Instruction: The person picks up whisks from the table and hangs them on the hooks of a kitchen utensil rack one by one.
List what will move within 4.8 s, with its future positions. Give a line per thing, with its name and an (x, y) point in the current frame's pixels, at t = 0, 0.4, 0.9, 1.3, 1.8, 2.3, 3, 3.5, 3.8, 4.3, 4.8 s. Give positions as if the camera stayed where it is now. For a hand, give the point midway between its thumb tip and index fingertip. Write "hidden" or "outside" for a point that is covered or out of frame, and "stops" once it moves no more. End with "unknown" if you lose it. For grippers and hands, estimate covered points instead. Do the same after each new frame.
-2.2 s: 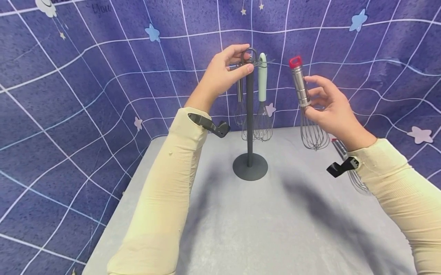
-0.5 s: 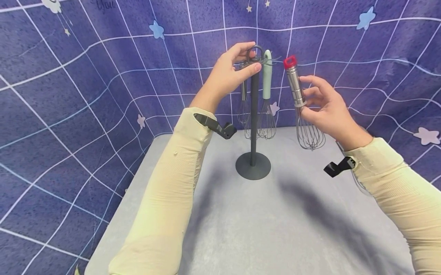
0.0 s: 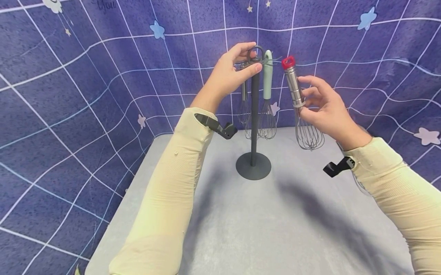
steel whisk with red cap: (299, 105) (298, 106) (295, 106) (294, 106) (291, 107) (286, 108) (279, 108) (274, 108) (272, 107) (271, 107) (268, 106)
right hand: (295, 95) (293, 95) (291, 95) (289, 95) (286, 96) (282, 97) (277, 98) stops

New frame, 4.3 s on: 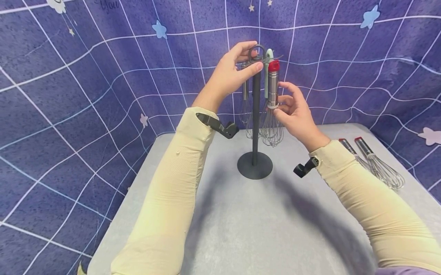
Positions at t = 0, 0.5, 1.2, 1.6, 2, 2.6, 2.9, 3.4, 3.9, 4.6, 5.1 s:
right hand: (273, 97) (276, 97) (300, 104) (321, 110) (340, 114) (354, 121) (359, 127) (361, 133) (362, 135) (364, 136) (365, 137)

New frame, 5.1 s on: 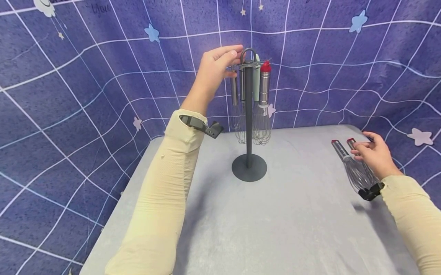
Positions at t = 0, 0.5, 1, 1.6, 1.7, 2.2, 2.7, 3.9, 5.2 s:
right hand: (356, 138) (355, 138) (353, 141) (351, 142) (351, 142) (347, 144) (345, 147) (341, 154) (340, 154)

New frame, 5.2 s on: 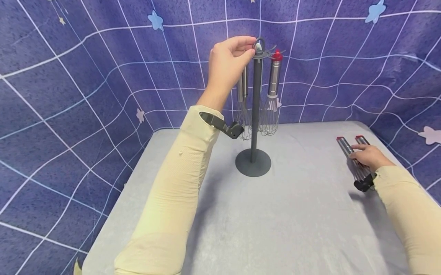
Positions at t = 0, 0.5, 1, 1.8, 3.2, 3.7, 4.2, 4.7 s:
steel whisk with red cap: (352, 157) (352, 156) (352, 150) (351, 145) (347, 135) (345, 134) (342, 131) (339, 130)
right hand: (347, 152) (347, 150) (346, 146) (344, 140) (339, 125) (337, 123) (334, 120) (331, 118)

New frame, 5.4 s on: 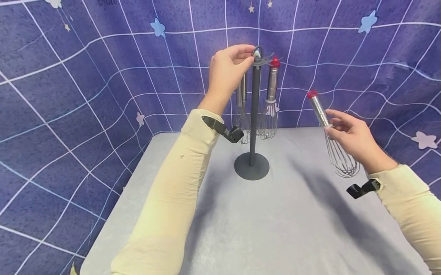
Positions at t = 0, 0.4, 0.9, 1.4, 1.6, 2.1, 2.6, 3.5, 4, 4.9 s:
steel whisk with red cap: (327, 131) (323, 126) (320, 124) (309, 121) (307, 119) (299, 118) (295, 115) (287, 113) (283, 112) (274, 112)
right hand: (321, 120) (318, 115) (316, 112) (305, 111) (304, 110) (297, 110) (293, 107) (286, 106) (282, 105) (272, 105)

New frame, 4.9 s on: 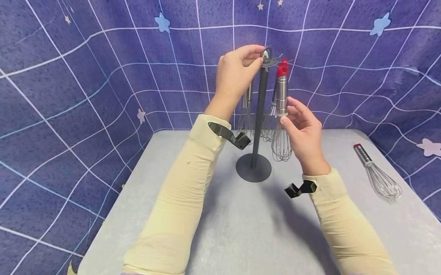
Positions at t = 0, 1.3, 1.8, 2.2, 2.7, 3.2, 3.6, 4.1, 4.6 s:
steel whisk with red cap: (282, 115) (277, 113) (276, 112) stops
right hand: (280, 108) (276, 108) (274, 108) (274, 109) (275, 114) (280, 119) (291, 124) (309, 124) (335, 122)

